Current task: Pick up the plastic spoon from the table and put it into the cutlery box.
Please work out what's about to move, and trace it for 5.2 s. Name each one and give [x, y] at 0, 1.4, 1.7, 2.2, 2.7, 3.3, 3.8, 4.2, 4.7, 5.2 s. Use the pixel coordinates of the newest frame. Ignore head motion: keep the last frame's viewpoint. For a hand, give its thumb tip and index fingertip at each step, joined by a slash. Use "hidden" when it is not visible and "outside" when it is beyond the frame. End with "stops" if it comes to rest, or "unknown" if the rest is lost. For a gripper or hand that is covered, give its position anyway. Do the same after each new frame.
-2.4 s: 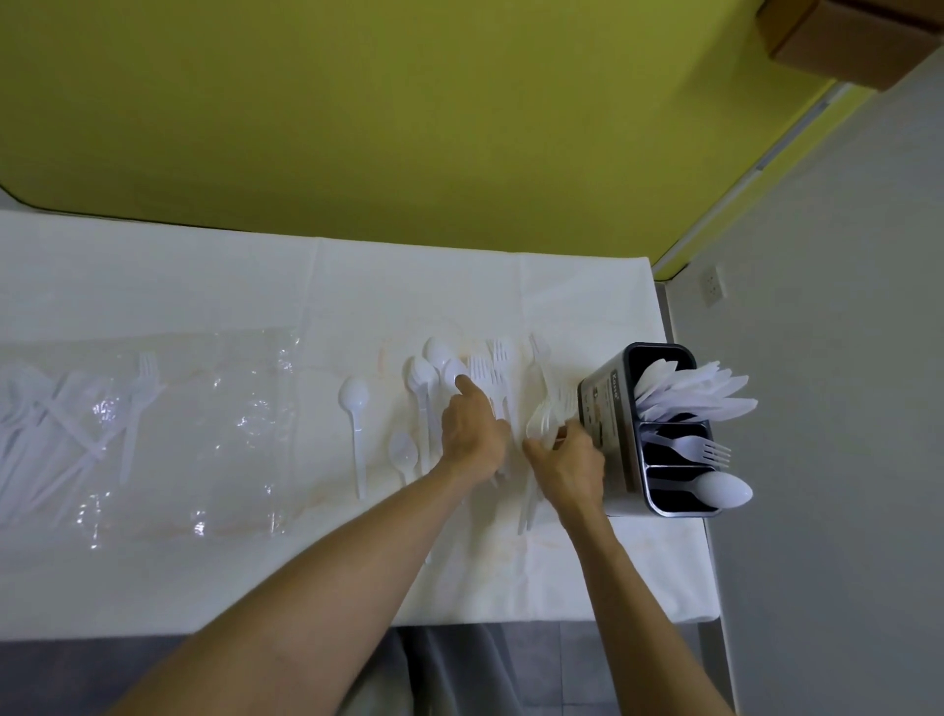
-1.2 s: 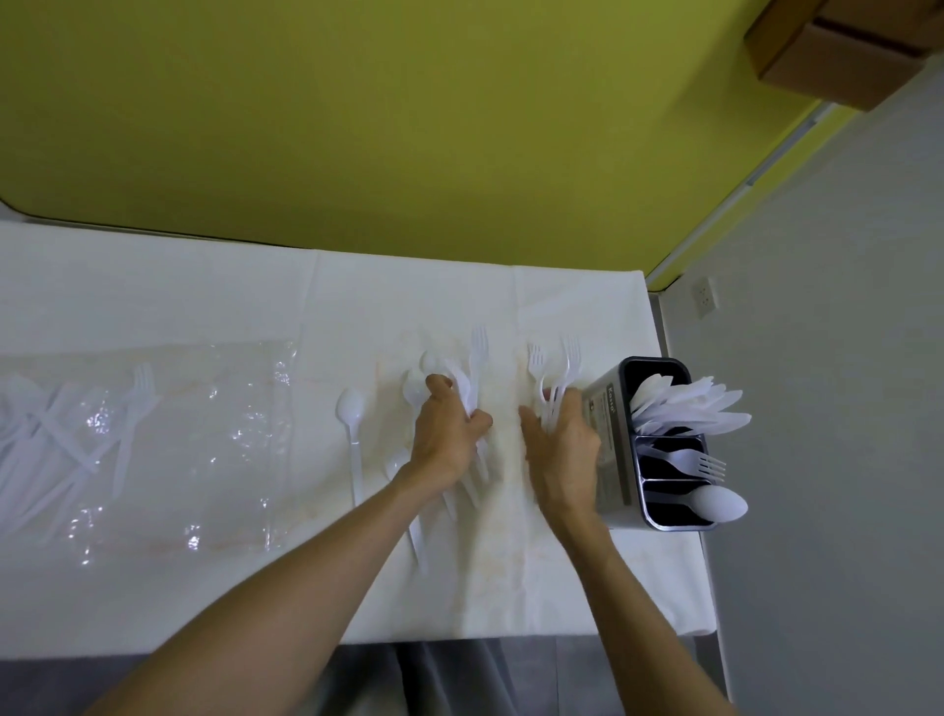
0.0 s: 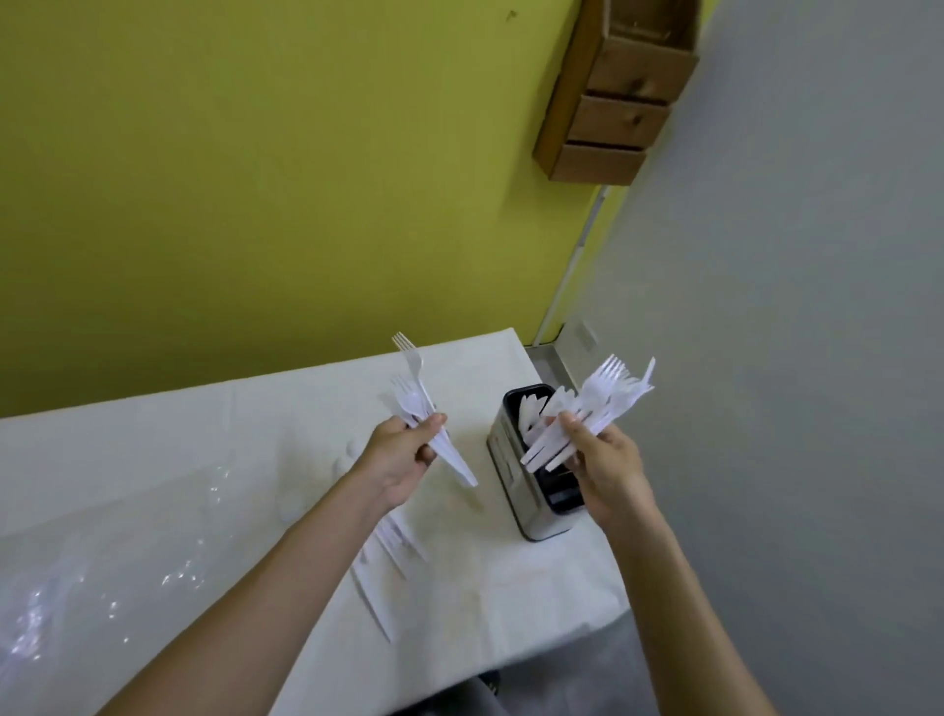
small bunch of white plastic forks: [432, 421] [540, 416] [540, 421] [550, 447] [542, 456] [559, 456] stops
bunch of white plastic forks: [586, 416] [579, 410] [590, 422] [574, 443] [555, 455] [572, 450] stops
small bunch of white plastic spoons: [300, 539] [300, 539] [300, 539] [300, 539] [300, 539] [298, 538] [358, 572] [326, 557] [343, 505] [362, 506]
bunch of white plastic spoons: [373, 490] [373, 490] [373, 490] [373, 490] [373, 490] [373, 490] [384, 497] [416, 474] [409, 487] [428, 493]
left hand: [440, 423]/[441, 420] [563, 420]/[562, 418] [562, 431]/[555, 424] [560, 453]/[558, 457] [545, 483]/[544, 441] [322, 551]/[280, 563] [384, 574]/[358, 595] [333, 563]/[326, 578] [361, 496]/[345, 516] [375, 506]/[354, 513]
right hand: [563, 416]/[554, 417] [577, 401]/[573, 397] [597, 418]/[605, 409] [591, 442]/[583, 411] [569, 454]/[568, 433] [404, 519]/[409, 498] [381, 504]/[397, 490] [410, 479]/[418, 481] [404, 496]/[419, 496] [418, 502]/[431, 498]

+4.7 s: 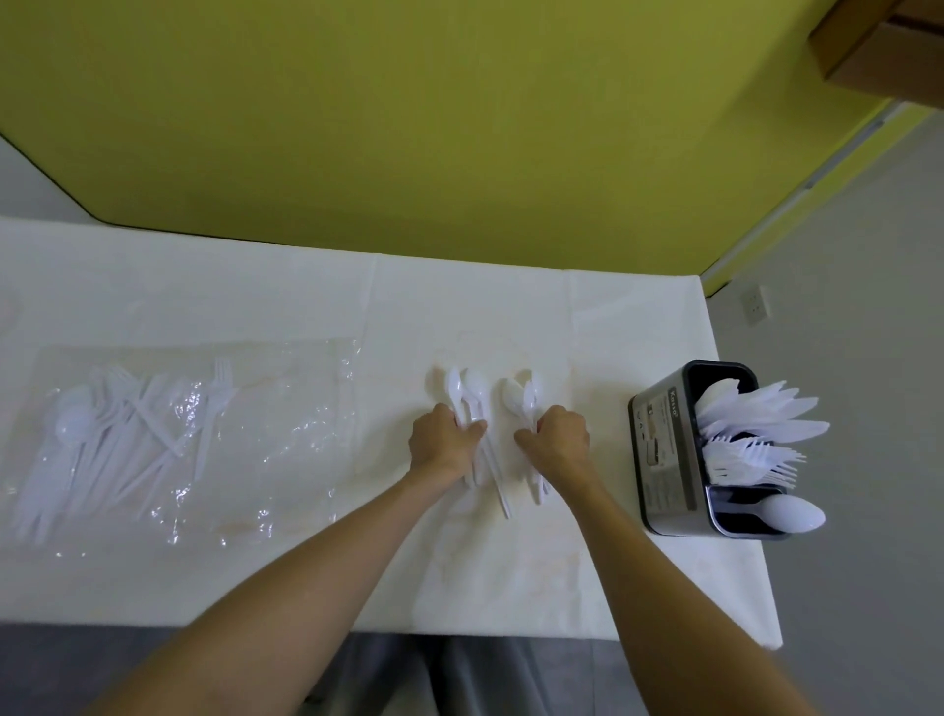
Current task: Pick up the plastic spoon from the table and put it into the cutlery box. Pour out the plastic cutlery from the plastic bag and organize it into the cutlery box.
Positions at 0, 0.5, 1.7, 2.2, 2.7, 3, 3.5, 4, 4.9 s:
small bunch of white plastic spoons: [462, 421] [481, 428] [600, 394] [751, 468] [771, 514] [764, 522] [764, 522] hidden hidden
bunch of white plastic spoons: [529, 424] [549, 438] [697, 441] [903, 545] [815, 521] [795, 526] [795, 526] hidden hidden
white plastic knife: hidden hidden hidden [498, 470] [498, 470] [498, 470] [475, 451] [650, 400] hidden
clear plastic bag: [184, 443] [184, 443] [184, 443] [184, 443] [184, 443] [184, 443] [184, 443] [184, 443] [174, 484]
left hand: [482, 419]/[461, 433] [493, 432]/[469, 432] [604, 410]/[600, 414] [756, 481]/[745, 480] [750, 530]/[759, 492] [699, 514]/[720, 484] [469, 470]/[456, 483] [573, 421]/[573, 419] [394, 446]/[377, 414]
right hand: [524, 432]/[540, 439] [538, 445]/[552, 445] [661, 432]/[663, 432] [840, 525]/[841, 528] [772, 537]/[804, 515] [783, 541]/[805, 494] [581, 464]/[565, 441] [665, 367]/[702, 330] [759, 379]/[746, 353]

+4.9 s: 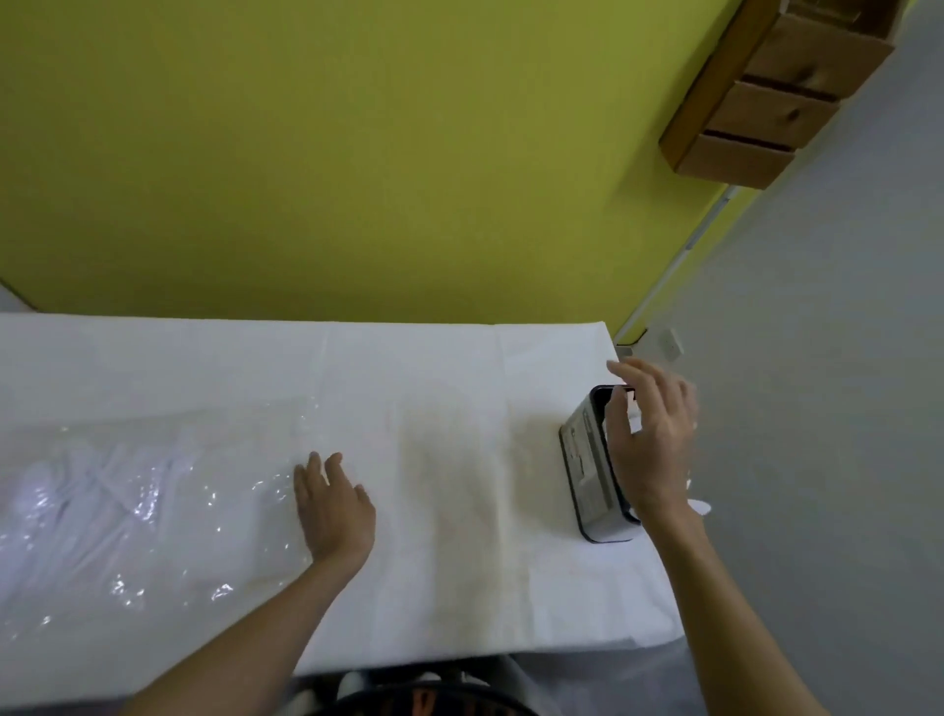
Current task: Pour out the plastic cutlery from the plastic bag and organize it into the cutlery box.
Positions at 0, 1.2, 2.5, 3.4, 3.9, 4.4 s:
clear plastic bag: [155, 517] [303, 485] [303, 487] [371, 487] [385, 493] [377, 475]
pile of mixed white plastic cutlery: [81, 509] [242, 491] [247, 497] [258, 512] [301, 501] [276, 462]
left hand: [351, 488]/[334, 461] [434, 496]/[432, 491] [453, 498]/[451, 498] [378, 439]/[385, 443] [304, 440]/[291, 447] [253, 422]/[252, 431]
right hand: [627, 387]/[616, 369] [445, 490]/[448, 495] [463, 511]/[449, 512] [520, 470]/[517, 461] [493, 487]/[492, 488] [522, 482]/[506, 485]

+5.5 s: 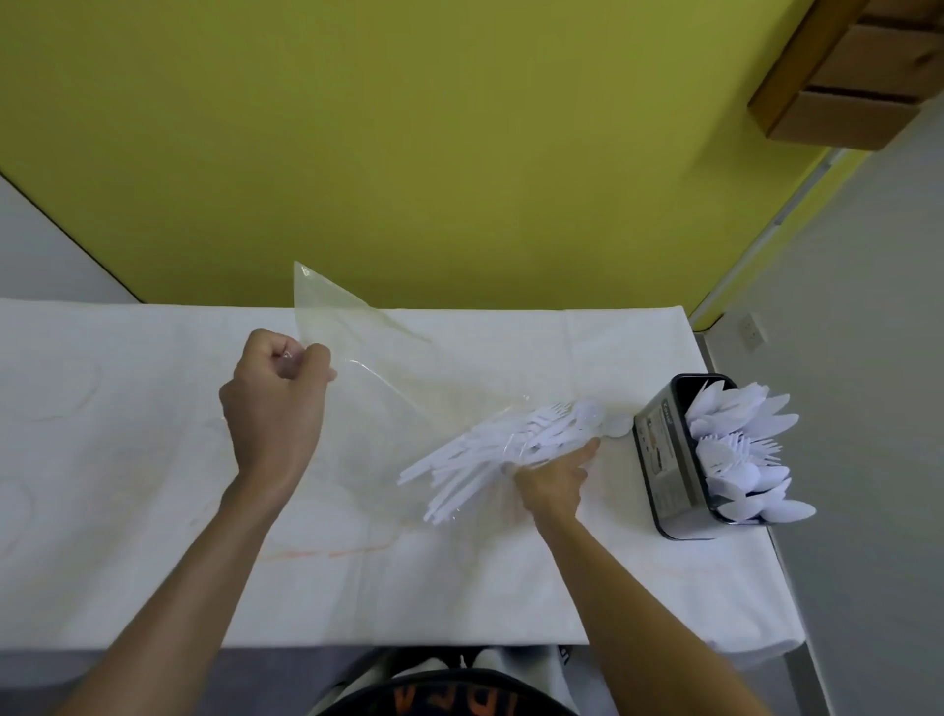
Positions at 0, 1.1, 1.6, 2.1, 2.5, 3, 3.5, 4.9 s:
clear plastic bag: [413, 406] [350, 420] [310, 440] [265, 449] stops
pile of mixed white plastic cutlery: [509, 447] [549, 436] [547, 457] [539, 474] [546, 475] [547, 463] [547, 457] [560, 458]
left hand: [313, 349]/[302, 359] [429, 446]/[416, 416] [392, 465]/[358, 437] [423, 473]/[400, 437] [501, 589]/[519, 552] [476, 508]/[490, 488] [469, 500]/[458, 485] [486, 455]/[486, 467]
right hand: [504, 457]/[595, 440] [430, 478]/[438, 427] [507, 511]/[495, 495] [527, 434]/[530, 396] [516, 458]/[515, 434] [535, 473]/[526, 460] [500, 505]/[510, 489] [556, 455]/[565, 430]

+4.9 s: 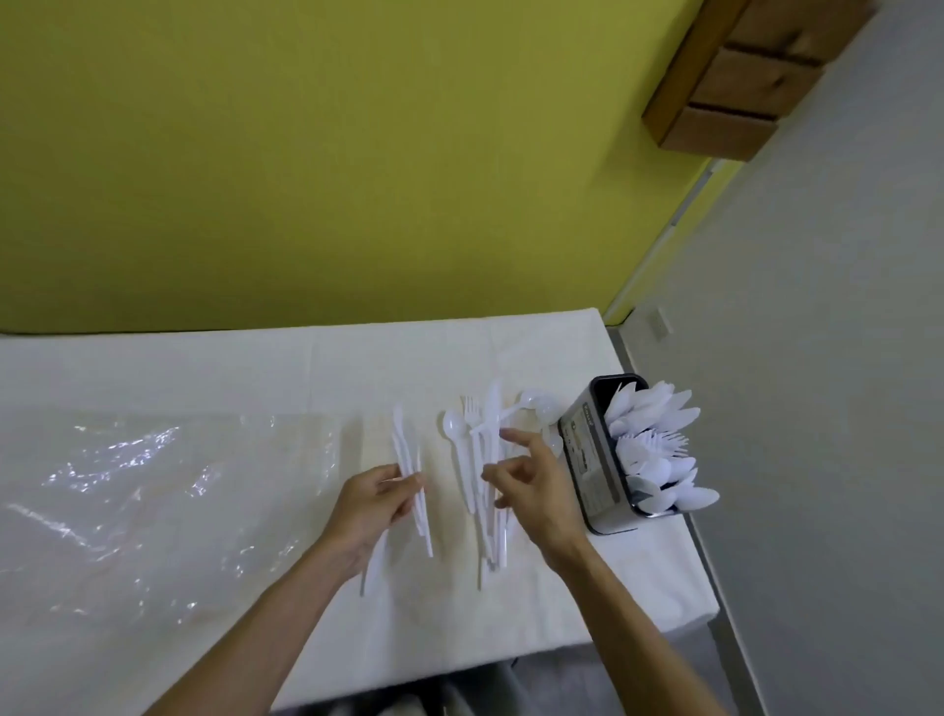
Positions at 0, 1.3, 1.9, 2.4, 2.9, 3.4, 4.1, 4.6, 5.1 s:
pile of mixed white plastic cutlery: [494, 465] [494, 465] [494, 465] [494, 465] [494, 465] [494, 465] [494, 465] [451, 473] [445, 464]
few white plastic knives: [411, 475] [641, 404] hidden hidden hidden hidden hidden hidden hidden
white plastic fork: [369, 554] [369, 554] [369, 554] [369, 554] [369, 554] [390, 483] [380, 491] stops
white plastic spoon: hidden hidden [524, 416] [494, 421] [436, 460] [415, 458] stops
white plastic spoon: hidden hidden hidden [540, 428] [510, 408] stops
pair of white plastic forks: hidden hidden hidden hidden hidden hidden [519, 459] [525, 452] [538, 467]
left hand: [418, 478]/[419, 489] [614, 411]/[617, 429] [493, 413]/[491, 404] [475, 457]/[467, 455] [430, 515]/[423, 513] [397, 502]/[383, 495] [422, 508]/[408, 479] [469, 541]/[458, 487] [453, 519]/[452, 513]
right hand: [488, 470]/[496, 444] [673, 370]/[662, 345] [637, 395]/[623, 359] [532, 454]/[560, 444] [522, 453]/[535, 450] [508, 459]/[511, 464] [507, 476]/[506, 452] [522, 492]/[526, 477] [493, 507]/[511, 516]

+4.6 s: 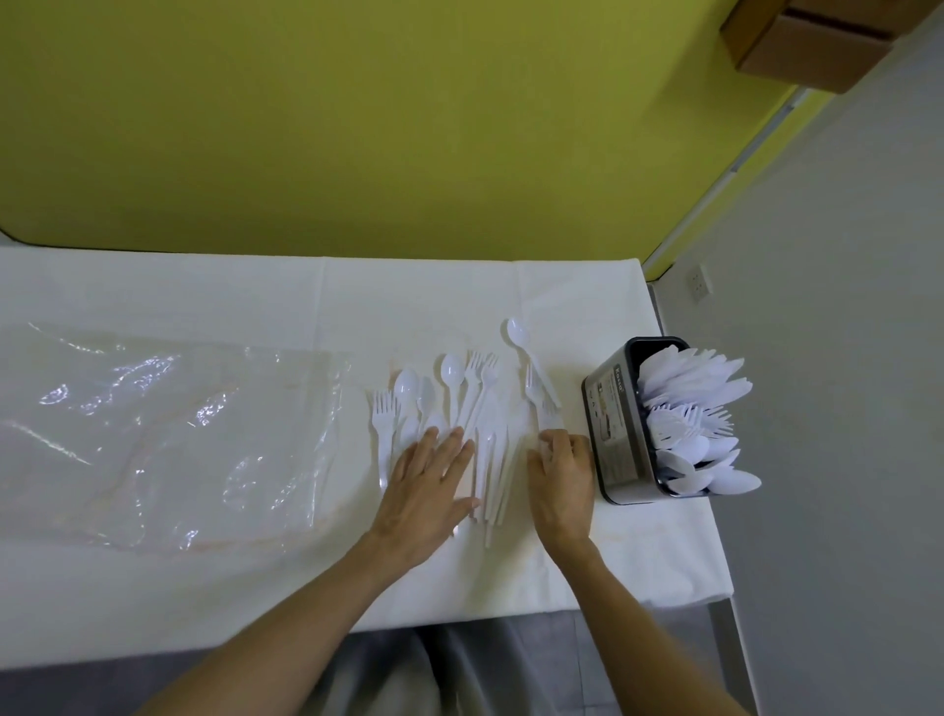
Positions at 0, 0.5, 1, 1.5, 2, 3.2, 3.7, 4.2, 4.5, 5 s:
pile of mixed white plastic cutlery: [460, 428] [442, 420] stops
bunch of white plastic knives: [499, 480] [504, 482] [543, 469] [516, 479] [727, 356] [698, 380] hidden hidden hidden hidden
white plastic knife: hidden hidden [462, 467] [464, 453] [537, 340] [655, 373] hidden hidden hidden hidden
pair of white plastic forks: [543, 413] [555, 430] [555, 430] [555, 430] [555, 430] [555, 430] [555, 430] [540, 417] [488, 432] [504, 405]
left hand: [475, 499]/[466, 443] [459, 475]/[459, 469] [475, 455]/[467, 464] [472, 465]/[463, 454] [560, 363]/[554, 365] [635, 388]/[644, 381] [563, 405]/[571, 400] [400, 484]/[385, 463] [398, 469]/[390, 446] [398, 471]/[394, 452]
right hand: [535, 454]/[540, 439] [502, 467]/[520, 478] [530, 480]/[534, 477] [514, 481]/[522, 478] [691, 364]/[692, 363] [736, 329]/[712, 305] [675, 353]/[682, 312] [536, 471]/[549, 447] [498, 467]/[499, 440] [505, 439]/[516, 426]

